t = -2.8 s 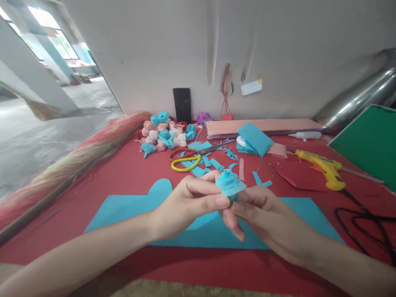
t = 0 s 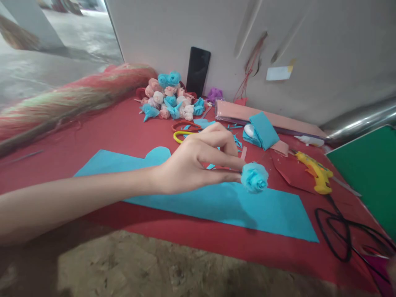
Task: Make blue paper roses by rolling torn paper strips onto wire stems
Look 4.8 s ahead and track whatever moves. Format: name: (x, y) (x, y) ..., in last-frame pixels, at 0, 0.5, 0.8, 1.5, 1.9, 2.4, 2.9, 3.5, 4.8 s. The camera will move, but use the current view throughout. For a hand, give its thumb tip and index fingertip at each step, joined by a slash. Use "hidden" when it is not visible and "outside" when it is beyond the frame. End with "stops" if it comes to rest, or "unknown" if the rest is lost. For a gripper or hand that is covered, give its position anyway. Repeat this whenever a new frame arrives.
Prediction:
blue paper rose on wire stem: (254, 177) (257, 130) (267, 137) (262, 145) (266, 148) (278, 130) (260, 135) (263, 143) (254, 147)
left hand: (248, 182)/(251, 181) (283, 156)/(261, 168) unknown

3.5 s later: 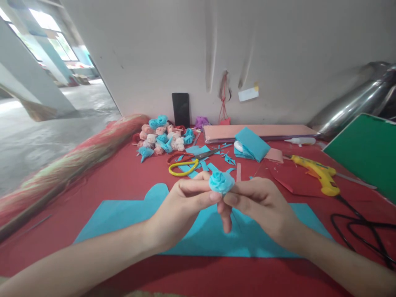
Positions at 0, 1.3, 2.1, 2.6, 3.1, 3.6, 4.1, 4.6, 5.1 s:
blue paper rose on wire stem: (221, 182) (219, 184) (222, 174) (229, 168) (217, 187) (221, 190) (227, 188) stops
blue paper petal: hidden hidden hidden (194, 201) (200, 199) (203, 197) stops
left hand: (221, 191)/(221, 216) (223, 191)/(223, 198) (216, 186)/(218, 200) (211, 182)/(223, 186) (194, 203)/(203, 198) (195, 203)/(206, 199) (200, 196)/(202, 198) (200, 194)/(200, 194) (198, 190)/(197, 195)
right hand: (220, 197)/(222, 227) (225, 203)/(217, 206) (222, 189)/(223, 205) (227, 183)/(232, 197) (219, 196)/(221, 204) (223, 197)/(227, 208) (227, 197)/(230, 208) stops

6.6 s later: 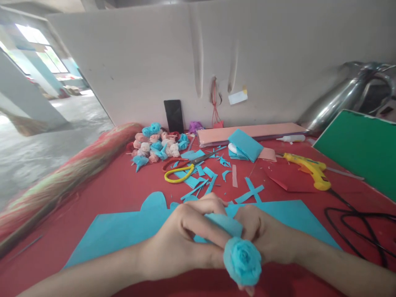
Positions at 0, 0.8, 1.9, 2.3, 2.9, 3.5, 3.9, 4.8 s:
blue paper rose on wire stem: hidden (229, 224) (244, 207) (238, 187) (235, 210) (227, 217) (225, 216) (221, 198)
blue paper petal: (222, 225) (217, 200) (204, 180) (213, 190) (212, 190) (224, 202) (224, 202) (221, 189)
left hand: (247, 267)/(258, 276) (233, 229)/(241, 249) (213, 195)/(222, 178) (218, 203)/(216, 200) (216, 195)/(220, 209) (221, 223)/(228, 240) (222, 221)/(231, 239) (225, 207)/(231, 217)

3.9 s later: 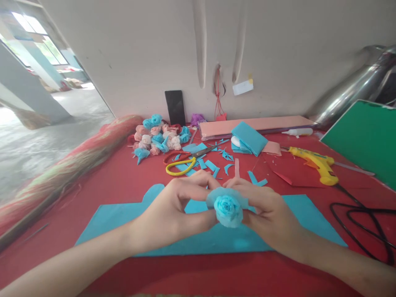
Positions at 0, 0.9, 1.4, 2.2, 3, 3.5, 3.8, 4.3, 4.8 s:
blue paper rose on wire stem: (228, 209) (224, 190) (227, 182) (224, 194) (224, 200) (224, 198) (222, 200) (224, 198) (226, 199)
blue paper petal: (226, 194) (224, 180) (222, 197) (236, 207) (234, 220) (236, 217) (234, 217) (236, 210) (239, 211)
left hand: (224, 214)/(234, 233) (228, 199)/(234, 210) (219, 199)/(237, 205) (232, 213)/(228, 230) (234, 217)/(232, 235) (234, 215)/(236, 227) (233, 215)/(234, 231) (231, 211)/(232, 220) (232, 211)/(223, 217)
right hand: (227, 213)/(225, 220) (224, 199)/(230, 219) (227, 196)/(241, 230) (221, 212)/(230, 247) (221, 212)/(229, 254) (225, 212)/(232, 251) (228, 223)/(230, 252) (229, 213)/(231, 246) (228, 211)/(226, 237)

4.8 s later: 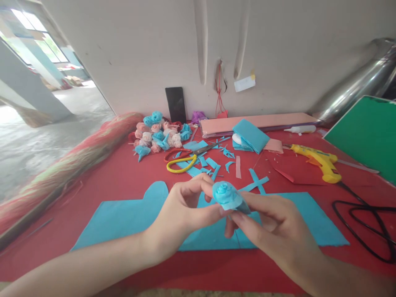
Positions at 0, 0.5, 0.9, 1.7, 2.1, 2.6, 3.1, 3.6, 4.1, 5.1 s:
blue paper rose on wire stem: (227, 196) (230, 194) (228, 196) (226, 202) (240, 218) (234, 236) (230, 254) (232, 244) (233, 187) (229, 197)
blue paper petal: (240, 207) (233, 205) (231, 208) (229, 210) hidden hidden hidden hidden hidden hidden
left hand: (233, 207)/(224, 213) (226, 208)/(225, 189) (221, 203)/(218, 213) (198, 189)/(205, 207) (218, 194)/(221, 202) (224, 215)/(232, 226) (231, 240)/(224, 238) (228, 209)/(229, 207) (215, 201)/(214, 189) (204, 203)/(210, 215)
right hand: (229, 208)/(226, 233) (231, 210)/(243, 251) (234, 217)/(236, 245) (233, 217)/(221, 229) (239, 215)/(228, 235) (238, 217)/(224, 220) (242, 222)/(226, 230) (238, 219)/(228, 234) (232, 203)/(229, 216) (230, 210)/(224, 234)

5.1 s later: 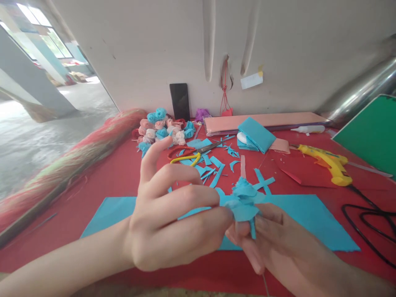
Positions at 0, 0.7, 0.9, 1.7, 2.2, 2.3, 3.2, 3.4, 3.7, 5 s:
blue paper rose on wire stem: (243, 199) (236, 215) (237, 215) (243, 221) (246, 215) (242, 217) (240, 236) (242, 243) hidden (245, 187)
left hand: (214, 204)/(223, 218) (217, 223)/(211, 239) (215, 217)/(210, 230) (217, 213)/(225, 220) (220, 223)/(243, 198) (231, 234)/(256, 186) (221, 233)/(261, 208) (222, 232)/(262, 216) (226, 237)/(268, 225) (236, 208)/(234, 196)
right hand: (246, 213)/(241, 240) (224, 233)/(221, 266) (226, 227)/(233, 262) (232, 233)/(233, 264) (248, 225)/(246, 257) (251, 222)/(243, 250) (262, 231)/(237, 233) (262, 244)/(232, 237) (262, 248)/(231, 246) (244, 203)/(236, 228)

